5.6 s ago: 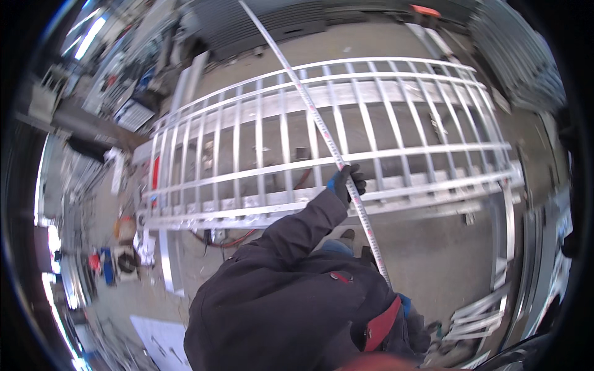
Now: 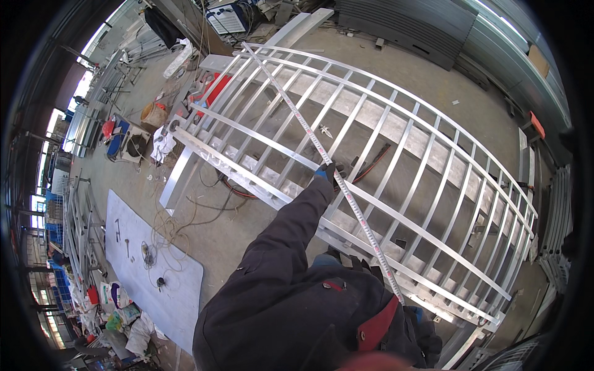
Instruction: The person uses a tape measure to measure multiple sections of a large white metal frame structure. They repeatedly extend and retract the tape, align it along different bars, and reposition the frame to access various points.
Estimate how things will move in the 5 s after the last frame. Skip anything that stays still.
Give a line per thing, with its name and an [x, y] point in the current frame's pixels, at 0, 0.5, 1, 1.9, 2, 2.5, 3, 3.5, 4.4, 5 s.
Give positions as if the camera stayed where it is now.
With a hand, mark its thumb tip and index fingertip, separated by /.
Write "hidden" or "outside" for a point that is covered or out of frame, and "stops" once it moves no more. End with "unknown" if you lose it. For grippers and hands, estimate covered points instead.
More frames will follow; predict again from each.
red tape measure: [407, 315] [409, 314] [412, 324] [459, 359] [466, 358] [491, 340] [496, 331] stops
left hand: [333, 163]/[334, 161] [332, 166]/[333, 165] [329, 167]/[335, 172] [417, 315]/[415, 311] [423, 317]/[420, 312] [463, 314]/[469, 308] [462, 310]/[468, 305] [463, 310]/[469, 306] [465, 306]/[469, 300] [464, 304]/[470, 299]

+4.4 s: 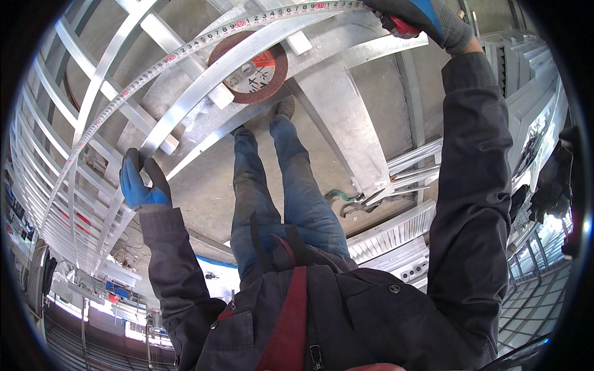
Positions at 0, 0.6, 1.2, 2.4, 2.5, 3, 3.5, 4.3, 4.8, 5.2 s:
red tape measure: [402, 25] [402, 25] [403, 25] [398, 23] [399, 23] [411, 39] [279, 225] [272, 300] [346, 287] [361, 277]
left hand: [147, 159]/[134, 149] [146, 158]/[134, 144] [144, 158]/[134, 144] [150, 154]/[139, 142] [151, 155]/[140, 143] [156, 155]/[144, 140] [104, 246]/[99, 227] [86, 284]/[71, 274] [93, 238]/[91, 228] [96, 236]/[93, 228]
right hand: outside/[368, 5] outside/[368, 4] outside/[368, 5] [372, 3]/[374, 9] [371, 3]/[366, 4] [373, 18]/[366, 22] [248, 249]/[251, 218] [245, 277]/[248, 263] [313, 286]/[314, 269] [329, 277]/[331, 260]

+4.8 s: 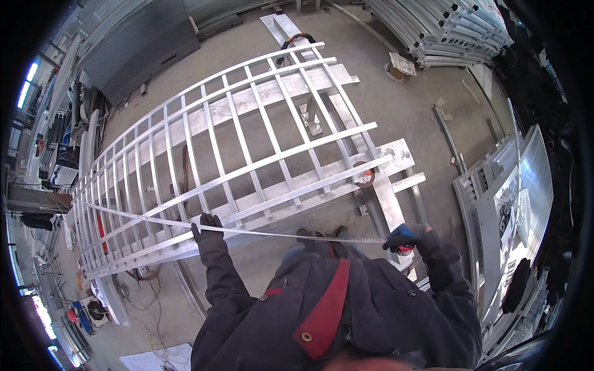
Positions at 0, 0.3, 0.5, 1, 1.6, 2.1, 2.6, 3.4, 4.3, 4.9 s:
red tape measure: [404, 248] [409, 249] [409, 247] [396, 249] [386, 264] [387, 260] [390, 229] [390, 203] [388, 200] [379, 183]
left hand: [191, 223]/[201, 215] [187, 228]/[194, 220] [200, 214]/[206, 209] [300, 207]/[307, 208] [326, 213]/[328, 212] [336, 219]/[336, 216] [358, 211]/[355, 207] [368, 177]/[371, 151] stops
right hand: [389, 245]/[387, 248] [395, 246]/[392, 249] [394, 243]/[392, 246] [383, 240]/[378, 246] [376, 252]/[367, 253] [383, 247]/[380, 245] [388, 219]/[384, 221] [389, 192]/[383, 192] [385, 191]/[380, 186] [372, 176]/[377, 172]

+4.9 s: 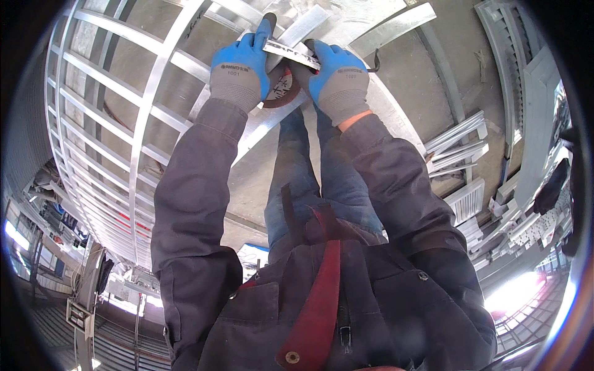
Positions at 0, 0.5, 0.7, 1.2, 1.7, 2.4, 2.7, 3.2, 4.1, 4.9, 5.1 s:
red tape measure: [322, 71] [324, 70] [324, 70] [325, 67] [328, 71] [327, 70] [327, 71] [327, 71] [324, 71] [360, 114] [365, 99]
left hand: [281, 66]/[268, 19] [275, 65]/[270, 19] [277, 63]/[273, 18] [276, 72]/[276, 27] [278, 69]/[280, 23] [274, 68]/[276, 20] [275, 69]/[278, 20] [276, 69]/[282, 24] [276, 66]/[283, 23] [267, 50]/[263, 27] [291, 38]/[290, 17]
right hand: [297, 64]/[309, 46] [297, 64]/[310, 46] [298, 63]/[311, 46] [303, 66]/[311, 45] [308, 67]/[314, 48] [304, 67]/[311, 50] [306, 69]/[314, 51] [307, 66]/[315, 47] [304, 73]/[310, 43] [353, 87]/[332, 88] [351, 66]/[330, 76]

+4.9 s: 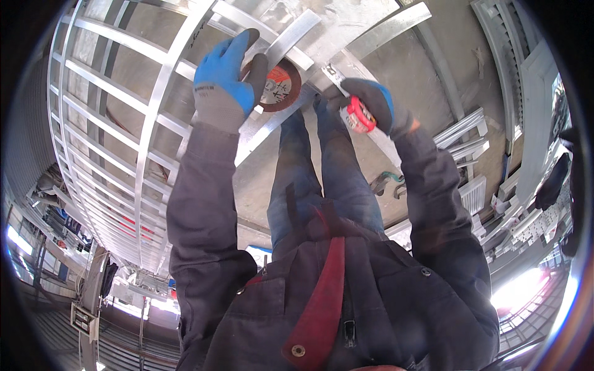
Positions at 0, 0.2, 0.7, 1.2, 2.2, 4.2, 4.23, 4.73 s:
red tape measure: [357, 116] [361, 101] [393, 128] [373, 118] [367, 123] [365, 131] [368, 131] [361, 105]
left hand: [265, 57]/[261, 34] [287, 45]/[286, 24] [291, 42]/[286, 28] [269, 45]/[268, 30] [272, 49]/[268, 30] [269, 67]/[265, 32] [268, 68]/[265, 33] [270, 54]/[262, 28]
right hand: [349, 89]/[330, 91] [347, 69]/[327, 80] [380, 100]/[363, 109] [359, 102]/[345, 98] [357, 94]/[345, 97] [350, 91]/[347, 97] [355, 93]/[351, 101] [350, 73]/[341, 80]

